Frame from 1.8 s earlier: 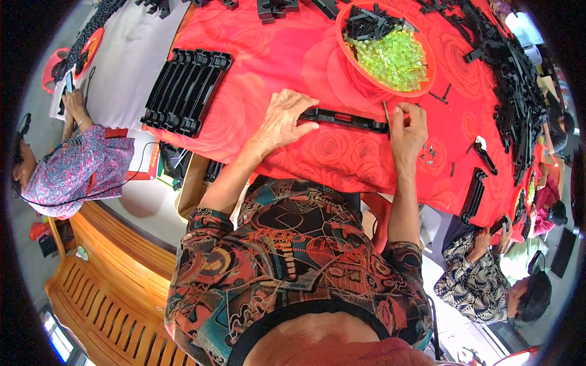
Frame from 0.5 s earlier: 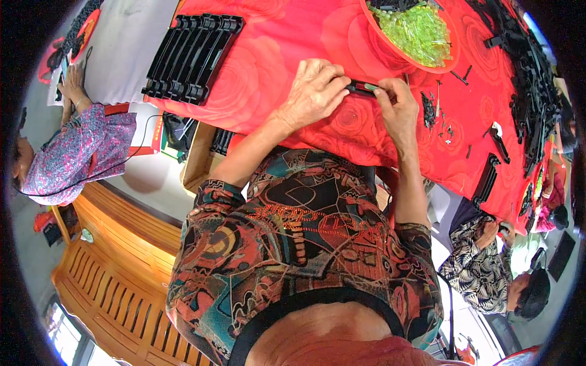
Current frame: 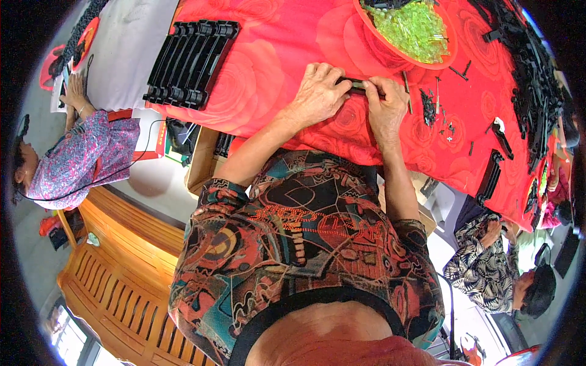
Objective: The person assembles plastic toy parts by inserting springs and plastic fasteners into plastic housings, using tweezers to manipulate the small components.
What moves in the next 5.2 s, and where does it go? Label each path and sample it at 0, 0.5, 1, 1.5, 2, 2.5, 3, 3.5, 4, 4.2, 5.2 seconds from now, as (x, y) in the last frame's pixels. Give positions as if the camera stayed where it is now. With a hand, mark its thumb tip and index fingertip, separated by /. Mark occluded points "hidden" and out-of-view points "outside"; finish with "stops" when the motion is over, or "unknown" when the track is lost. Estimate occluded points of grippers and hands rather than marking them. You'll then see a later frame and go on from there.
thin metal rod tool: (407, 91) (407, 91) (407, 91) (407, 91) (407, 91) (407, 91) (407, 91) (399, 91) (396, 82) (374, 83) (358, 70)
left hand: (345, 97)/(348, 86) (343, 96)/(348, 84) (337, 94)/(348, 84) (335, 93)/(346, 83) (331, 94)/(341, 84) (332, 92)/(339, 83) (334, 91)/(337, 83) (335, 91)/(336, 86) (333, 93)/(339, 86) (333, 93)/(340, 86) (337, 97)/(342, 90)
right hand: (366, 84)/(372, 83) (364, 88)/(370, 84) (360, 93)/(367, 85) (353, 96)/(360, 85) (346, 99)/(352, 86) (350, 96)/(355, 86) (423, 87)/(427, 86) (400, 80)/(405, 82) (431, 64)/(414, 61) (422, 58)/(393, 74) (387, 65)/(364, 76)

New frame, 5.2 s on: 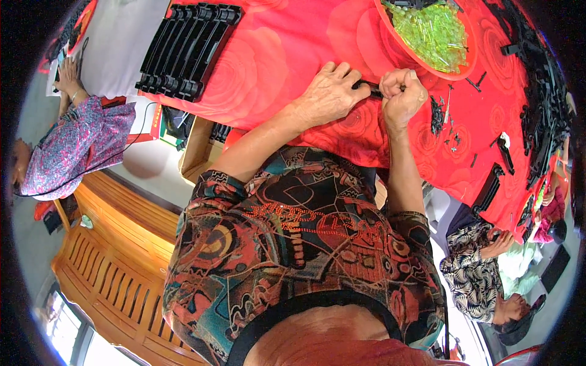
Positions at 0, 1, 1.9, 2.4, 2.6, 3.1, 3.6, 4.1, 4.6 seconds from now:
thin metal rod tool: (394, 91) (379, 86) (414, 128) (366, 132) (367, 123) (359, 128) (349, 123) (342, 124) (364, 129)
left hand: (356, 97)/(361, 91) (357, 96)/(349, 77) (364, 97)/(353, 74) (330, 55)/(322, 53) (322, 52)/(314, 52) (318, 51)/(313, 50) outside outside (377, 41)/(376, 37)
right hand: (412, 72)/(388, 81) (402, 64)/(384, 59) (410, 112)/(403, 106) (355, 110)/(353, 107) (357, 101)/(352, 99) (345, 108)/(344, 106) (336, 107)/(337, 107) (331, 107)/(333, 106) (350, 110)/(354, 105)

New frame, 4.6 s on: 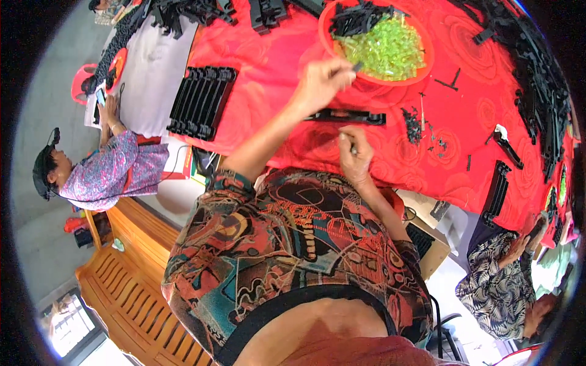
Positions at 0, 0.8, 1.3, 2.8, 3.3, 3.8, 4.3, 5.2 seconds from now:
long black plastic housing: (342, 115) (342, 115) (343, 115) (348, 113) (350, 114) (354, 113) stops
thin metal rod tool: (353, 147) (376, 160) (382, 116) (365, 107) (367, 105) (385, 106) (399, 112) (376, 109)
small black plastic fastener strip: (355, 68) (345, 151) (349, 114) (350, 113) (353, 113) (360, 112) stops
left hand: (350, 72)/(350, 68) (342, 142)/(345, 150) (329, 128)/(332, 115) (338, 126)/(347, 116) (342, 124)/(349, 116) (340, 123)/(347, 116) (341, 126)/(351, 117) (343, 126)/(355, 116)
right hand: (343, 135)/(345, 130) (356, 150)/(360, 147) (362, 114)/(366, 120) (358, 111)/(371, 112) (358, 112)/(375, 111) (374, 99)/(381, 105) (411, 95)/(401, 89) (391, 92)/(380, 82)

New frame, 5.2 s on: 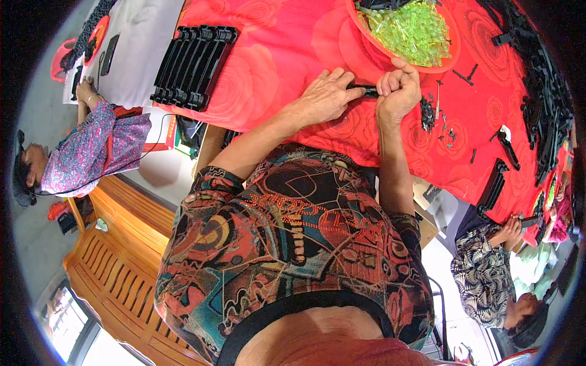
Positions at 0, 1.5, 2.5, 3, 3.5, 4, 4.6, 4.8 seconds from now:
long black plastic housing: (368, 91) (367, 90) (351, 88) (360, 102) (363, 106) stops
thin metal rod tool: (386, 89) (394, 92) (416, 125) (413, 118) (396, 109) (391, 110) stops
left hand: (348, 101)/(361, 92) (344, 99)/(349, 94) (365, 110)/(356, 101) (343, 115)/(351, 108) (342, 114)/(350, 107) (344, 115)/(349, 110) stops
right hand: (406, 74)/(395, 61) (412, 81)/(406, 73) (439, 110)/(433, 102) (444, 110)/(433, 92) (418, 96)/(414, 85) (411, 96)/(405, 86) (410, 99)/(404, 90) (407, 98)/(400, 90)

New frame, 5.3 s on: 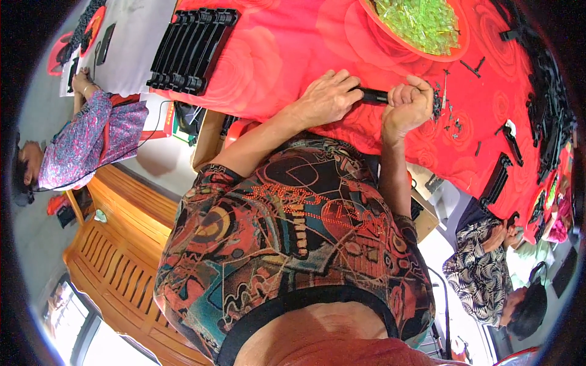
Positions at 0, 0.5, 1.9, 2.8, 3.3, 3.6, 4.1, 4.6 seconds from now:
long black plastic housing: (369, 94) (369, 94) (313, 75) (221, 49) (225, 41) (224, 50) stops
thin metal rod tool: (397, 100) (396, 98) (422, 102) (389, 106) (398, 100) (391, 99) (390, 103) (406, 114)
long black plastic housing: hidden hidden hidden hidden outside outside outside (372, 67)
left hand: (351, 102)/(355, 96) (348, 101)/(356, 95) (307, 91)/(307, 82) (230, 63)/(226, 62) (250, 35)/(234, 25) outside outside (325, 48)/(329, 49)
right hand: (414, 87)/(410, 78) (417, 86)/(412, 78) (451, 94)/(445, 84) (411, 83)/(404, 76) (419, 85)/(417, 79) (405, 81)/(405, 76) (406, 77)/(404, 73) (429, 91)/(426, 86)

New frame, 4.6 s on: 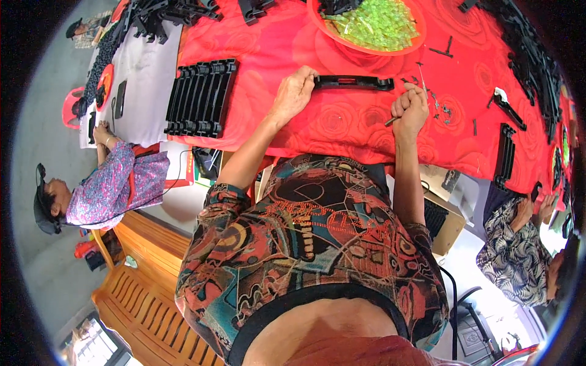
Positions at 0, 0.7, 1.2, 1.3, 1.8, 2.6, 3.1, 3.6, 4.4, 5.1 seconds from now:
thin metal rod tool: (396, 117) (401, 107) (402, 108) (400, 107) (400, 109) (395, 107) (392, 125) (374, 119) (381, 93) hidden
long black plastic housing: (348, 81) (353, 83) (351, 82) (352, 82) (352, 82) (352, 82) (352, 82) (352, 82) (362, 86) (362, 86)
small translucent green insert: hidden hidden hidden hidden hidden hidden (372, 31) (356, 114) (362, 85) (364, 85)
left hand: (309, 76)/(314, 76) (324, 93)/(323, 77) (325, 80)/(320, 64) (321, 60)/(316, 50) (329, 13)/(329, 11) (379, 33)/(387, 29) (366, 39)/(371, 32) (351, 119)/(352, 111) (344, 97)/(350, 86) (347, 97)/(353, 86)
right hand: (411, 89)/(407, 85) (394, 98)/(393, 95) (395, 100)/(394, 96) (393, 100)/(392, 96) (392, 99)/(390, 95) (389, 98)/(389, 94) (398, 98)/(394, 94) (360, 116)/(360, 112) (372, 87)/(375, 85) (372, 94)/(375, 86)

